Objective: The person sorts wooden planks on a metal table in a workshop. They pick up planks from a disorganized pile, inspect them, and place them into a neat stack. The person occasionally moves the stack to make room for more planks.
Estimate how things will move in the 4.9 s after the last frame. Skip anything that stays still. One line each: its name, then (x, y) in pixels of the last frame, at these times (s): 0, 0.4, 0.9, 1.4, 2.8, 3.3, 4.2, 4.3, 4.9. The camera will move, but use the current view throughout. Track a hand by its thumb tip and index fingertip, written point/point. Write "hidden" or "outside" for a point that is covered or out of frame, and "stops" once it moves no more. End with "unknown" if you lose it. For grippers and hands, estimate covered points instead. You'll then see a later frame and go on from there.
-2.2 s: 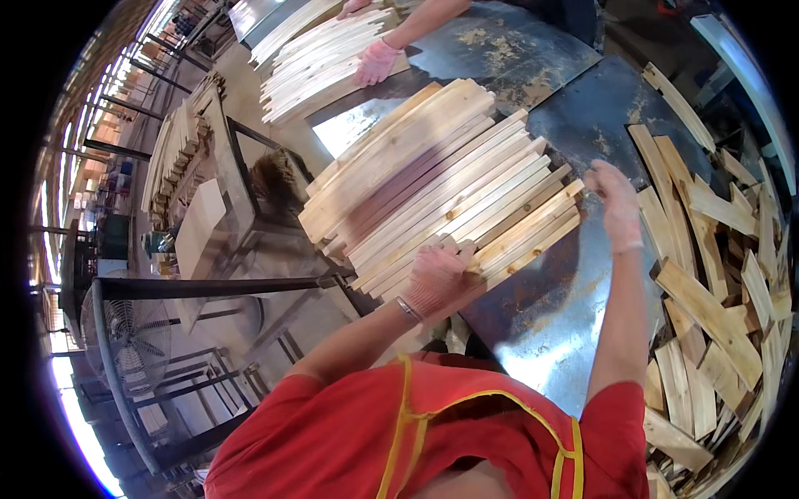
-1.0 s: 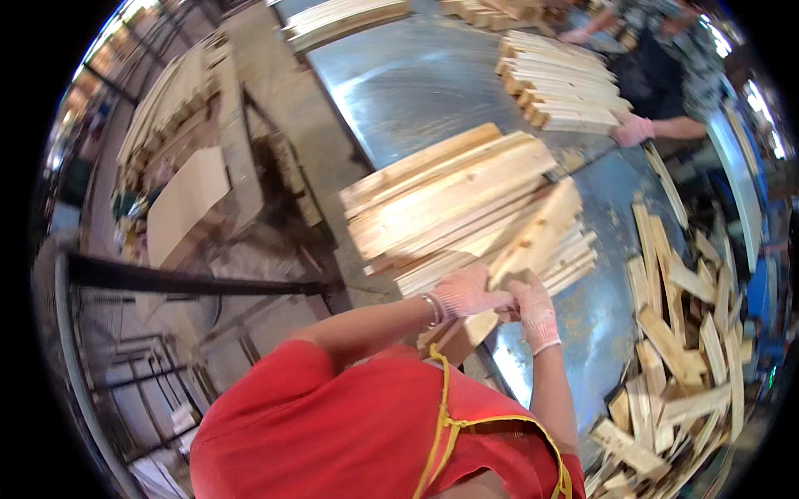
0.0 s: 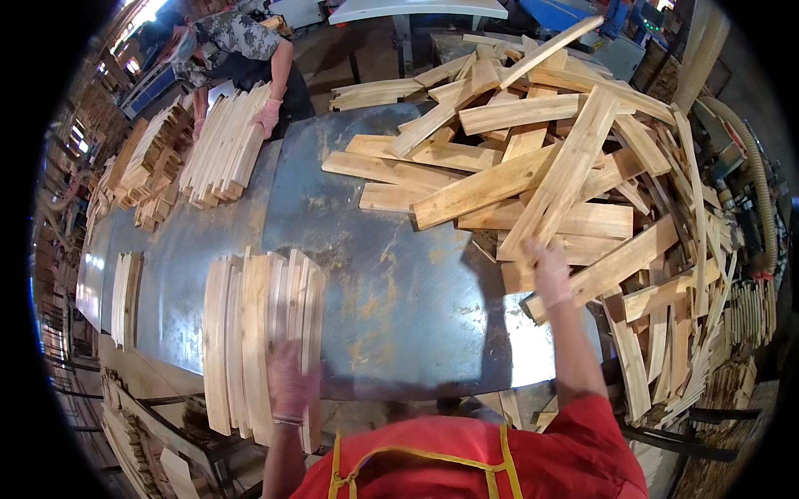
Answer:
long streaked wooden plank: (564, 172) (447, 257) (358, 316) (572, 439) (588, 302) (311, 335) (328, 332) (328, 332) hidden
pale wooden plank: (564, 249) (564, 249) (564, 249) (564, 249) (564, 249) (564, 249) (495, 211) (481, 223) (330, 342)
golden wooden plank: (531, 276) (531, 276) (531, 276) (531, 276) (531, 276) (531, 276) (560, 275) (556, 283) (381, 351)
light tan plank: hidden hidden hidden hidden (565, 218) (565, 218) (565, 218) (565, 218) (552, 230)
left hand: (315, 364)/(302, 342) (420, 374)/(399, 338) (379, 385)/(389, 368) (454, 376)/(487, 357) (532, 356)/(525, 330) (321, 393)/(302, 377) (466, 256)/(459, 227) (466, 273)/(459, 251) (345, 389)/(327, 369)
right hand: (528, 239)/(532, 240) (435, 365)/(438, 354) (478, 358)/(488, 328) (584, 446)/(596, 419) (706, 394)/(705, 387) (557, 387)/(562, 363) (581, 273)/(582, 267) (576, 282)/(576, 275) (374, 341)/(384, 335)

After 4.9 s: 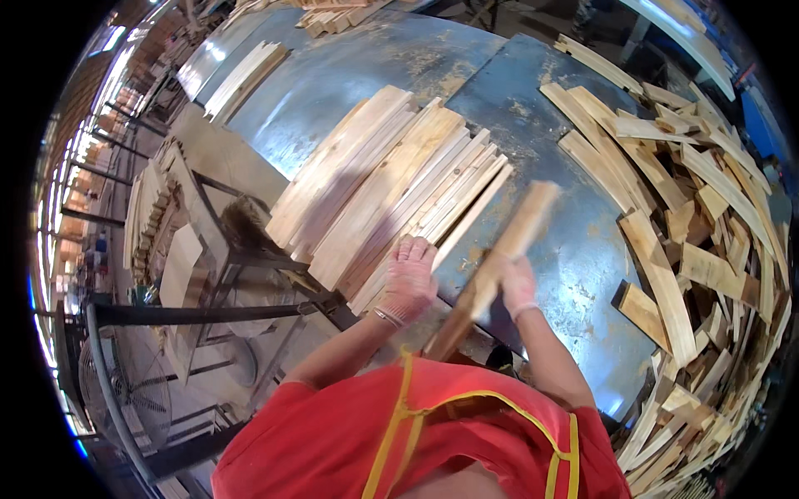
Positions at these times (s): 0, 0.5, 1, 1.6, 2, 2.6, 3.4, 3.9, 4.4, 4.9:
golden wooden plank: (493, 271) (476, 227) (478, 233) hidden hidden hidden hidden hidden hidden hidden
light tan plank: (675, 289) (664, 289) (625, 322) (510, 250) (479, 234) (479, 248) hidden hidden hidden hidden
narrow tan plank: hidden hidden (673, 288) (673, 288) (678, 289) (595, 273) (481, 223) (480, 236) hidden hidden
narrow pale plank: hidden hidden hidden hidden hidden (706, 286) (671, 311) (500, 254) (575, 249) hidden
left hand: (440, 279)/(438, 250) (470, 288)/(472, 247) (557, 322)/(577, 286) (455, 297)/(468, 271) (450, 284)/(453, 243) (558, 315)/(570, 279) (453, 277)/(448, 244) (481, 268)/(490, 233) (674, 284)/(692, 251) (679, 296)/(692, 250)
right hand: (499, 257)/(504, 259) (648, 291)/(672, 275) (671, 300)/(672, 292) (613, 289)/(613, 281) (682, 287)/(676, 292) (662, 310)/(670, 300) (634, 368)/(663, 350) (441, 316)/(453, 297) (699, 359)/(689, 347) (685, 344)/(681, 335)

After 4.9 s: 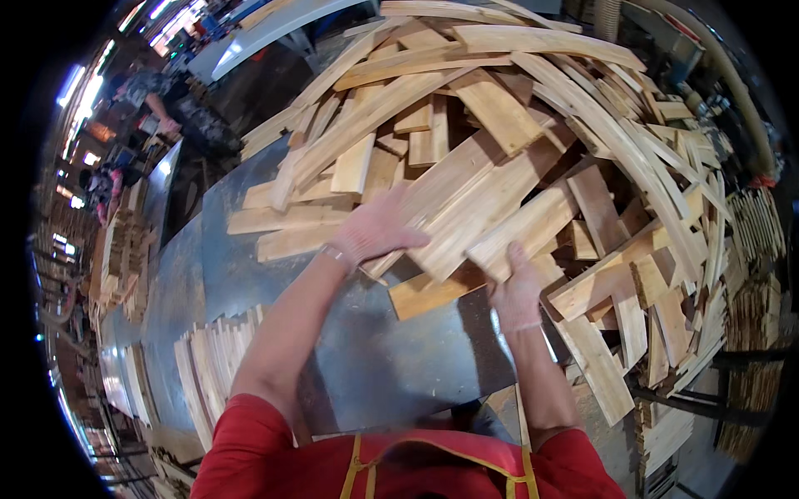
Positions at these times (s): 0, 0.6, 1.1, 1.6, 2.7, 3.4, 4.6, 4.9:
pinkish striped plank: (431, 197) (338, 339) (302, 357) hidden hidden hidden hidden hidden
broad pale planks: (481, 212) (361, 337) (361, 337) (403, 303) (416, 432) (273, 426) hidden hidden
smooth cream plank: (531, 227) (396, 365) (396, 392) (659, 424) hidden hidden hidden hidden
orange-brown plank: (439, 289) (439, 289) (439, 289) (439, 289) (439, 289) (439, 289) (366, 377) (299, 394)
left hand: (422, 245)/(397, 187) (353, 419)/(338, 396) (323, 431)/(306, 411) (353, 378)/(319, 351) (422, 461)/(426, 438) (326, 437)/(300, 422) (346, 431)/(342, 411) (340, 431)/(312, 408)
right hand: (511, 246)/(504, 239) (389, 417)/(393, 412) (427, 371)/(408, 352) (628, 430)/(661, 413) (431, 381)/(433, 360) (357, 376)/(347, 343) (372, 368)/(378, 363) (324, 405)/(331, 369)

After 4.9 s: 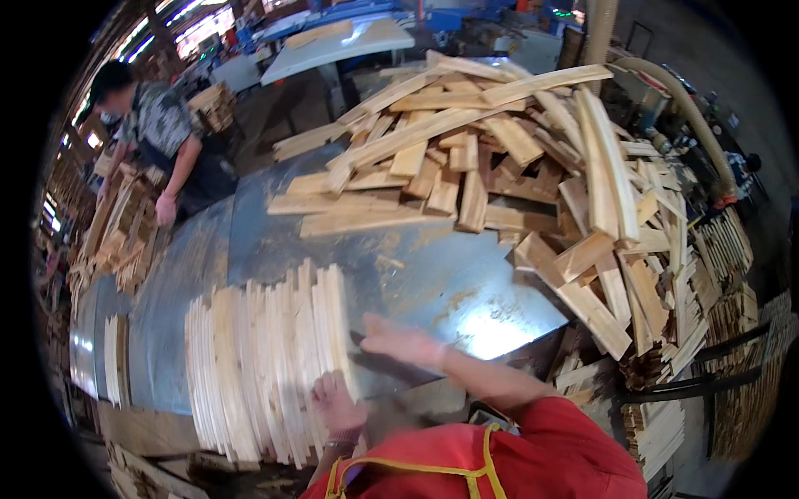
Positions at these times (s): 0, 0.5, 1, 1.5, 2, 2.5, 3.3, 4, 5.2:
orange-brown plank: (337, 343) (372, 309) hidden hidden hidden hidden hidden hidden hidden
bunch of long pale planks: (599, 168) (599, 168) (515, 213) (377, 339) (353, 346) (349, 347) hidden hidden hidden
pale knotted plank: hidden (603, 180) (541, 192) (438, 298) (390, 339) (368, 320) (367, 316) hidden hidden
tan wooden plank: hidden hidden hidden hidden hidden (512, 294) (389, 318) (425, 304) hidden
long wide yellowish plank: hidden hidden hidden hidden (615, 179) (615, 179) (615, 179) (612, 195) (491, 231)
honey-colored plank: hidden hidden hidden hidden hidden (594, 238) (594, 238) (593, 253) (392, 335)
left hand: (362, 401)/(336, 374) (524, 262)/(535, 242) (518, 281)/(511, 253) (398, 394)/(386, 377) (387, 385)/(363, 360) (390, 394)/(372, 367) (434, 367)/(415, 334) (563, 286)/(551, 286) (404, 408)/(387, 396)
right hand: (372, 341)/(374, 317) (618, 170)/(618, 178) (542, 244)/(549, 230) (431, 365)/(441, 351) (483, 341)/(490, 318) (537, 343)/(539, 307) (607, 288)/(602, 287) (620, 268)/(606, 271) (512, 321)/(530, 336)

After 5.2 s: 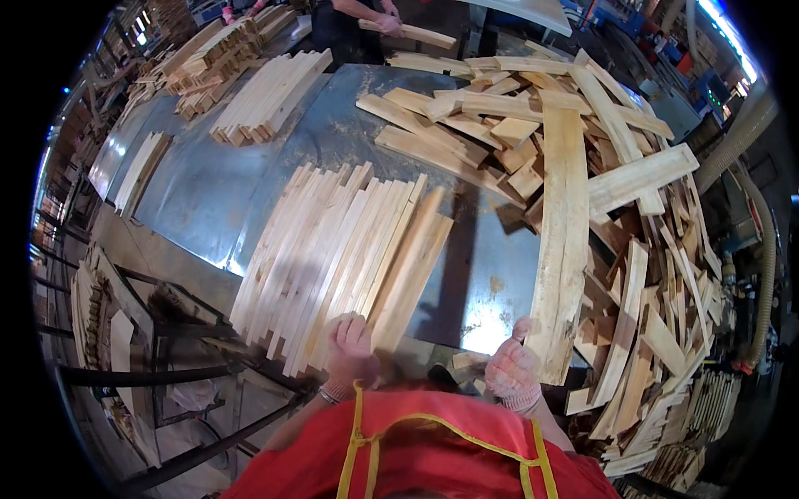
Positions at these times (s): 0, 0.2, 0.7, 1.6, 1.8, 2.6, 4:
long wide yellowish plank: (563, 243) (559, 222) (596, 173) (540, 233) (439, 286) (319, 256) (274, 264)
honey-colored plank: (412, 277) (411, 270) (413, 259) (389, 298) (389, 298) hidden hidden
left hand: (378, 348)/(370, 328) (399, 344)/(396, 330) (380, 349)/(373, 321) (346, 377)/(326, 362) (325, 381)/(326, 382) (307, 332)/(309, 304) (274, 253)/(266, 240)
right hand: (523, 335)/(529, 359) (526, 301)/(536, 334) (586, 246)/(557, 231) (521, 257)/(516, 256) (428, 313)/(437, 304) (426, 243)/(440, 228) (382, 306)/(405, 275)

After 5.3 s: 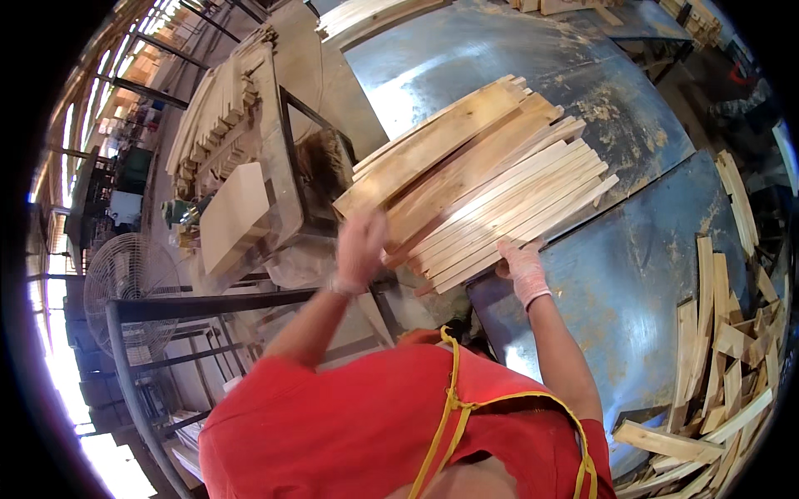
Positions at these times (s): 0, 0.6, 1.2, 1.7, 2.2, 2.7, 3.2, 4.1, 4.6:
bundle of narrow planks: (514, 218) (536, 225) (691, 178) (507, 218) (522, 218) stops
golden tan plank: (668, 445) (668, 445) (668, 445) (668, 445) (668, 445) (668, 445) (668, 445) (614, 317) (564, 292)
long golden plank: hidden hidden hidden hidden outside outside outside (605, 381) (558, 335)
left hand: (383, 221)/(379, 228) (497, 250)/(478, 247) (624, 188)/(629, 120) (468, 222)/(483, 214) (480, 301)/(511, 283) (556, 410)/(582, 406) (600, 442)/(629, 428) (565, 412)/(575, 381) (517, 378)/(535, 341)
right hand: (499, 245)/(521, 238) (540, 247)/(548, 241) (645, 211)/(688, 197) (503, 281)/(523, 256) unknown

